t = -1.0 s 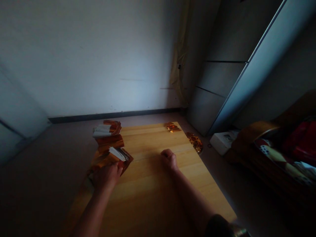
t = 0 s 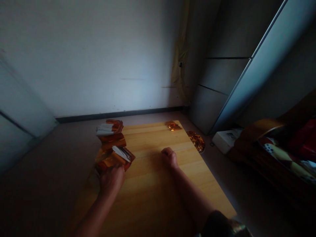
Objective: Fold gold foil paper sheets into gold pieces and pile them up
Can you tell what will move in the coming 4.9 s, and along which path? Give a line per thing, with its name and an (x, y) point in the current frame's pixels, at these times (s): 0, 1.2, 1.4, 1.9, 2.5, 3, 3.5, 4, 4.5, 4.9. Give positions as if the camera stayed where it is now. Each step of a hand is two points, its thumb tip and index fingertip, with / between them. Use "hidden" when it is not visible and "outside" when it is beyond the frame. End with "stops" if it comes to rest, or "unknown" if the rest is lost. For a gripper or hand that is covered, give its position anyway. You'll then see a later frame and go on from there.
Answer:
gold foil sheet with white back: (109, 161) (108, 162) (107, 161) (136, 163) (159, 168) (161, 171) (162, 172) (161, 162) stops
left hand: (122, 168)/(121, 172) (121, 168)/(123, 171) (119, 169)/(121, 171) (127, 157)/(128, 159) (149, 166)/(147, 158) (143, 185)/(156, 174) (149, 181)/(155, 176) (155, 169)/(157, 170) (153, 161)/(152, 154) (154, 163)/(153, 155)
right hand: (164, 155)/(162, 154) (164, 155)/(161, 154) (164, 155)/(161, 154) (162, 153)/(161, 154) (163, 153)/(162, 146) (160, 153)/(157, 154) (156, 158)/(154, 158) (166, 151)/(162, 147) (164, 156)/(163, 157) (163, 154)/(163, 156)

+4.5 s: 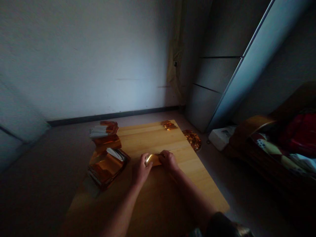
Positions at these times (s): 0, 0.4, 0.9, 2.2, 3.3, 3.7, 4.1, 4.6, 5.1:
left hand: (150, 162)/(148, 154) (151, 163)/(149, 155) (150, 163)/(150, 160) (151, 163)/(150, 160) (151, 163)/(150, 161) (151, 163)/(150, 160) (151, 163)/(149, 159) (153, 166)/(150, 159) (144, 167)/(149, 159)
right hand: (160, 156)/(159, 157) (159, 154)/(159, 156) (159, 154)/(160, 155) (160, 154)/(160, 155) (158, 164)/(161, 151) (164, 164)/(164, 152) (169, 161)/(165, 153) (168, 159)/(164, 153) (168, 159)/(164, 154)

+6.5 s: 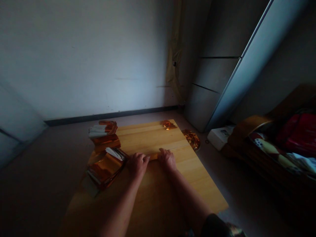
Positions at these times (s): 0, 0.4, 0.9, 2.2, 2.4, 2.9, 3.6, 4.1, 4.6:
left hand: (148, 156)/(146, 158) (147, 157)/(145, 160) (146, 158)/(146, 160) (146, 158)/(147, 158) (146, 158)/(147, 159) (146, 159)/(145, 160) (145, 161)/(144, 161) stops
right hand: (160, 155)/(159, 150) (159, 157)/(159, 151) (160, 156)/(159, 153) (158, 154)/(157, 155) (158, 155)/(157, 155) (153, 159)/(157, 156) (161, 159)/(160, 156) (164, 158)/(160, 152) (163, 158)/(161, 156)

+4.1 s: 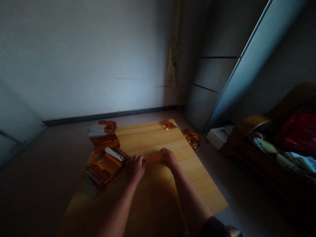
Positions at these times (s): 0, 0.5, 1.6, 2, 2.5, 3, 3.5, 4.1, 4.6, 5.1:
left hand: (143, 161)/(144, 161) (145, 162)/(146, 155) (145, 164)/(147, 165) (147, 166)/(149, 166) (148, 165)/(150, 163) (148, 164)/(150, 164) (148, 160)/(146, 164) (148, 159)/(146, 163) (147, 160)/(145, 163) (148, 160)/(151, 161)
right hand: (164, 157)/(160, 152) (163, 158)/(161, 155) (161, 162)/(159, 161) (162, 164)/(158, 161) (161, 161)/(160, 161) (161, 161)/(162, 163) (162, 157)/(163, 158) (162, 157)/(163, 157) (163, 157)/(164, 157) (160, 157)/(158, 158)

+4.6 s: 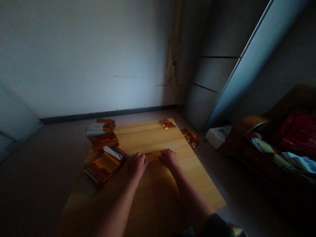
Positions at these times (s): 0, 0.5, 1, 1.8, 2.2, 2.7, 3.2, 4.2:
left hand: (146, 159)/(144, 162) (147, 159)/(150, 160) (146, 164)/(149, 166) (146, 165)/(151, 164) (146, 165)/(151, 163) (146, 165)/(150, 164) (145, 168)/(150, 164) (146, 168)/(149, 165)
right hand: (162, 156)/(163, 156) (159, 156)/(157, 157) (154, 159)/(158, 156) (161, 158)/(158, 157) (162, 157)/(158, 157) (156, 159)/(158, 157) (163, 158)/(159, 157) (160, 159)/(158, 160)

